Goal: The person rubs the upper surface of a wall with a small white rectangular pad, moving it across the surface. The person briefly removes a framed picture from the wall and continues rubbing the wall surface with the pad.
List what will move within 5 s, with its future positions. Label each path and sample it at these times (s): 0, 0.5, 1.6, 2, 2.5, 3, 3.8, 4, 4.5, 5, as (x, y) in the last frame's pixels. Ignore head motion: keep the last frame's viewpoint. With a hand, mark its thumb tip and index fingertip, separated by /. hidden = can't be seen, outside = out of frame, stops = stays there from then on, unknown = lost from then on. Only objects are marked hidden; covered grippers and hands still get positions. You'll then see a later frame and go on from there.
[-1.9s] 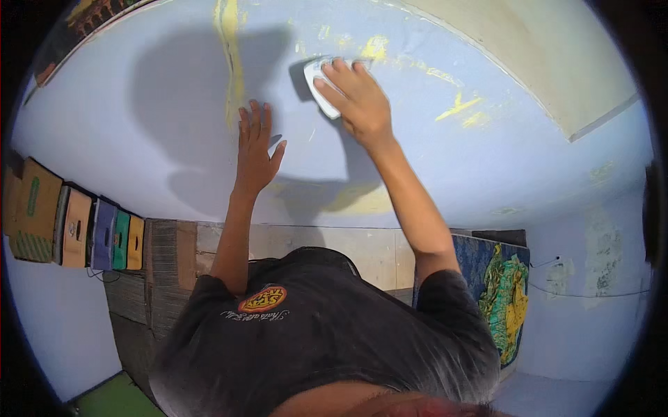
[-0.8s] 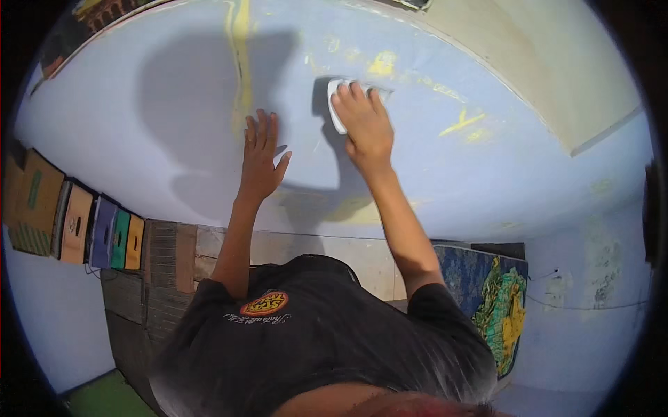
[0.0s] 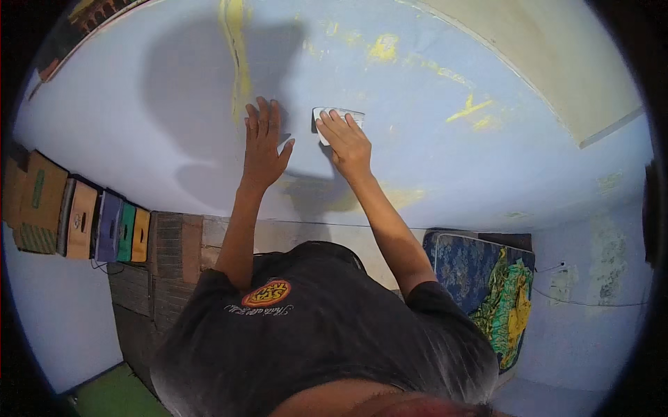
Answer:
small white sandpaper pad: (338, 125) (378, 55) (396, 52) (362, 114) (412, 82) (392, 109) (446, 69) (414, 105) (406, 118) (433, 102)
right hand: (334, 133)/(320, 120) (367, 73)/(351, 46) (386, 64)/(368, 38) (353, 123)/(341, 103) (402, 97)/(385, 69) (379, 118)/(371, 95) (433, 85)/(425, 57) (401, 114)/(394, 91) (397, 130)/(389, 107) (420, 110)/(415, 86)

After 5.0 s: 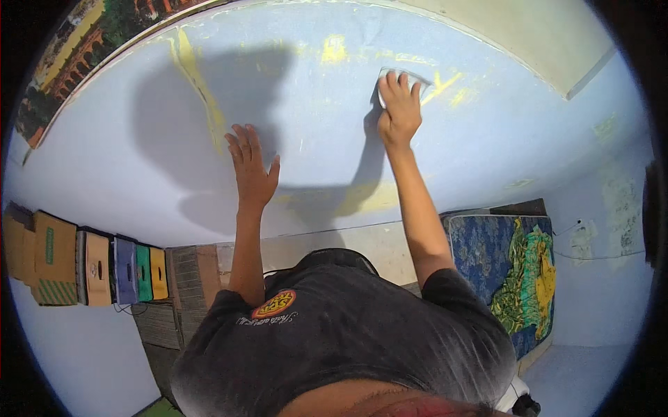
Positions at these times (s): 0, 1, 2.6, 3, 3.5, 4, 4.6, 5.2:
small white sandpaper pad: (402, 89) (427, 66) (399, 122) (451, 64) (407, 121) (427, 77) (396, 115) (412, 69)
right hand: (391, 100)/(380, 77) (417, 82)/(409, 56) (399, 134)/(388, 116) (443, 82)/(438, 56) (401, 128)/(394, 111) (420, 88)/(409, 67) (393, 126)/(382, 109) (405, 82)/(393, 62)

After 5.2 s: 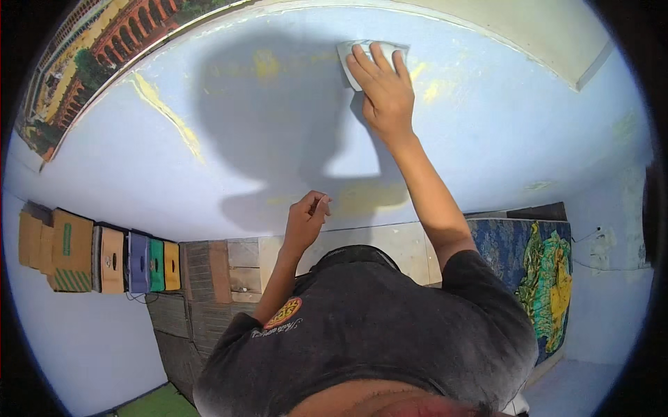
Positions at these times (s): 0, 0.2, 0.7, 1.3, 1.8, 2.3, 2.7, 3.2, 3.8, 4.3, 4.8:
small white sandpaper pad: (373, 66) (367, 104) (366, 118) (360, 120) (353, 169) (347, 202) (323, 72) (328, 128) (269, 65) (303, 130) (271, 64)
left hand: (326, 199)/(329, 203) (325, 200)/(328, 205) (328, 201)/(331, 203) (322, 202)/(325, 204) (324, 183)/(327, 169) (343, 196)/(349, 194) (324, 89)/(339, 62) (329, 134)/(342, 119) (276, 78)/(292, 56) (307, 135)/(317, 119) (274, 79)/(288, 55)
right hand: (368, 81)/(348, 62) (360, 112)/(345, 94) (364, 127)/(348, 113) (356, 126)/(339, 110) (363, 163)/(353, 149) (364, 209)/(367, 188) (365, 221)/(358, 216) (364, 224)/(357, 222) (355, 227)/(348, 226) (351, 227)/(344, 227) (347, 226)/(341, 226)

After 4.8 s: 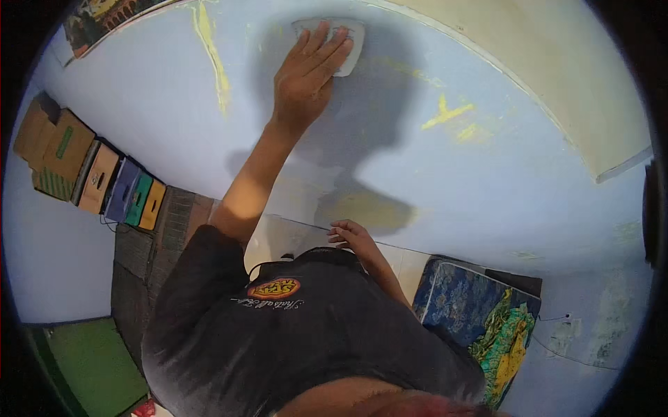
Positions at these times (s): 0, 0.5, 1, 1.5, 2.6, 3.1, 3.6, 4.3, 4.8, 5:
small white sandpaper pad: (331, 47) (327, 129) (296, 71) (306, 103) (291, 116) (272, 115) (273, 79) (253, 80) (263, 98) (265, 101)
left hand: (327, 62)/(350, 46) (328, 135)/(342, 124) (294, 83)/(313, 66) (307, 108)/(323, 97) (293, 123)/(305, 111) (269, 124)/(282, 113) (279, 88)/(292, 76) (254, 88)/(269, 75) (266, 103)/(280, 92) (266, 108)/(279, 98)
right hand: (337, 227)/(331, 225) (335, 228)/(329, 226) (328, 230)/(322, 227) (328, 228)/(323, 227) (314, 221)/(308, 219) (302, 223)/(298, 221) stops

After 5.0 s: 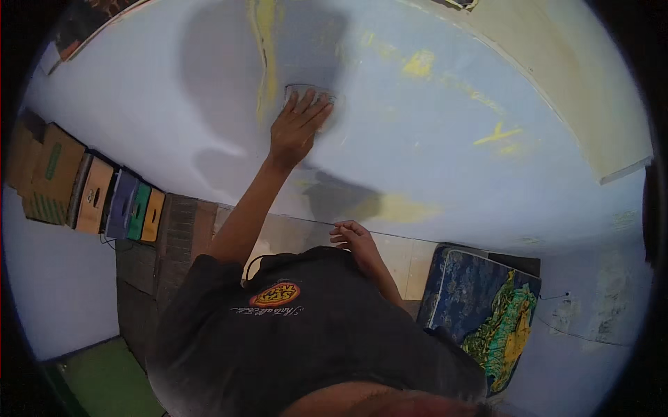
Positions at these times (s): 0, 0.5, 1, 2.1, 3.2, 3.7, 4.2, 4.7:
small white sandpaper pad: (311, 106) (307, 18) (306, 108) (298, 109) (298, 113) (289, 117) (303, 68) (301, 133)
left hand: (312, 115)/(328, 105) (305, 39)/(322, 11) (297, 119)/(314, 101) (290, 117)/(309, 97) (291, 122)/(310, 101) (284, 124)/(301, 105) (298, 78)/(322, 57) (296, 144)/(312, 125)

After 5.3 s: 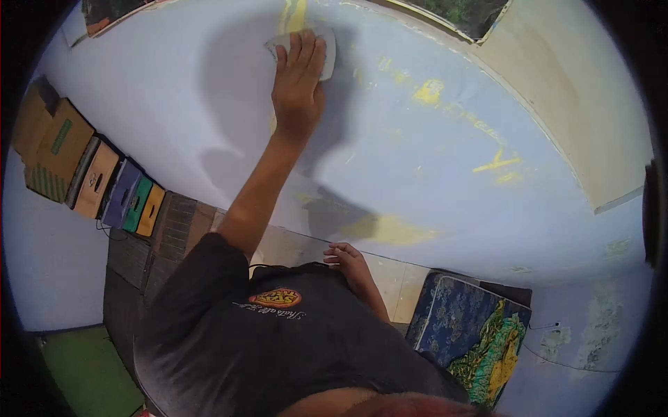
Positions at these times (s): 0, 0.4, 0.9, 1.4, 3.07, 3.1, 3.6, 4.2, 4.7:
small white sandpaper pad: (305, 54) (309, 136) (344, 236) (349, 261) (361, 129) (353, 115) (347, 65) (366, 46) (339, 92)
left hand: (309, 71)/(324, 41) (314, 147)/(323, 127) (339, 225)/(347, 225) (344, 256)/(334, 260) outside stops
right hand: (337, 248)/(330, 245) (335, 246)/(329, 243) (363, 239)/(347, 233) (352, 254)/(345, 254) (367, 143)/(346, 115) (363, 134)/(340, 104) (333, 77)/(322, 44) (351, 62)/(336, 27) (334, 99)/(316, 70)

